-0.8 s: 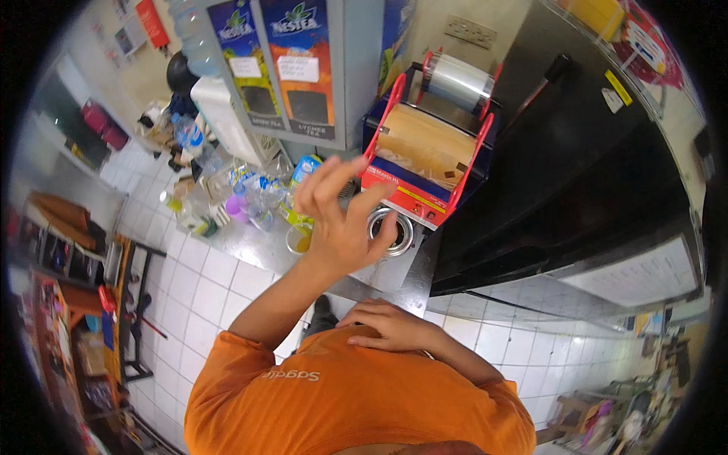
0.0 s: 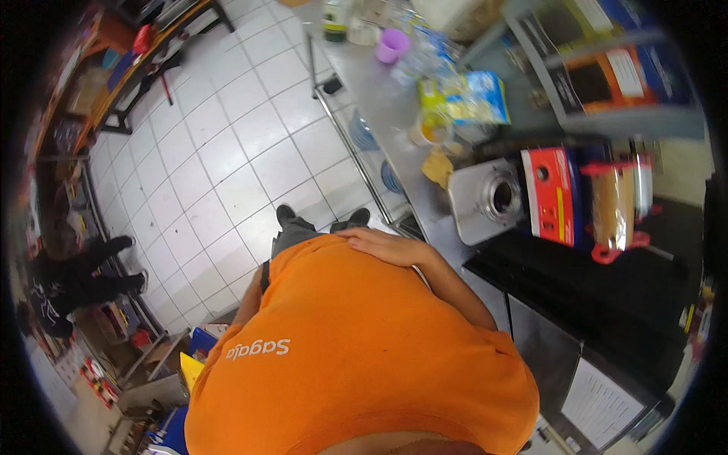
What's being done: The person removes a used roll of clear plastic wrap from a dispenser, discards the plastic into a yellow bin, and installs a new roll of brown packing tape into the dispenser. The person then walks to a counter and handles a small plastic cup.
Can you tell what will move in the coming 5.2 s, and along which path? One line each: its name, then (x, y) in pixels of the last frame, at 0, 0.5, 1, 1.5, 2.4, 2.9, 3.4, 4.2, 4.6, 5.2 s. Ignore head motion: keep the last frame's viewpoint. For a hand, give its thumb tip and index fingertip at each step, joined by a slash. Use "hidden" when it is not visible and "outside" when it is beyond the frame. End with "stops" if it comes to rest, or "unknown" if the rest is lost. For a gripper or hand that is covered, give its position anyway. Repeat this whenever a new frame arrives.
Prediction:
left hand: (273, 267)/(273, 268) (212, 173)/(213, 171) (184, 189)/(189, 194) (210, 224)/(217, 225) (98, 227)/(104, 228) (123, 206)/(130, 203) (72, 288)/(75, 288) (60, 251)/(62, 252) (57, 253)/(59, 256) (58, 248)/(60, 247)
right hand: (351, 246)/(338, 241) (167, 225)/(172, 229) (137, 125)/(142, 130) (78, 180)/(82, 186) (38, 163)/(43, 167) (48, 237)/(51, 235) (54, 252)/(56, 248) (49, 238)/(54, 239) (32, 232)/(35, 233) unknown

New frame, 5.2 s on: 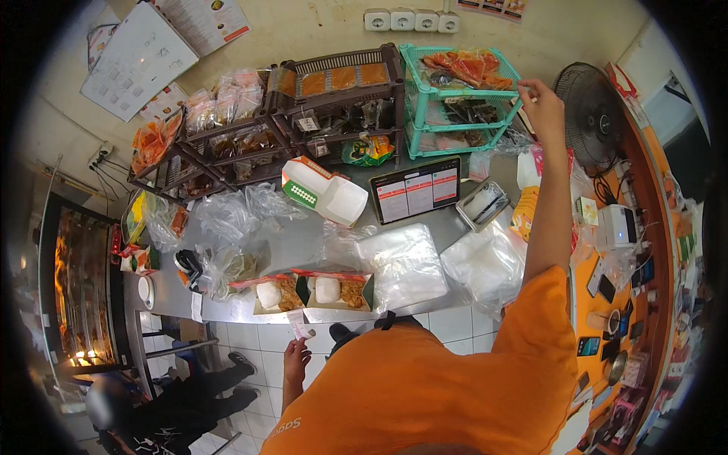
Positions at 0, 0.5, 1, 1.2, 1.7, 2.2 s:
clear bag of orange-red sauce packets: (468, 68) (472, 67) (482, 64) (479, 68) (487, 67) (466, 68)
left hand: (302, 340)/(303, 344) (318, 371)/(318, 371) (321, 367)/(320, 367) (316, 370)/(317, 370) stops
right hand: (520, 90)/(521, 83) (509, 46)/(511, 44) (521, 3)/outside (507, 24)/(506, 9) (523, 46)/(531, 46) (469, 52)/(470, 50)

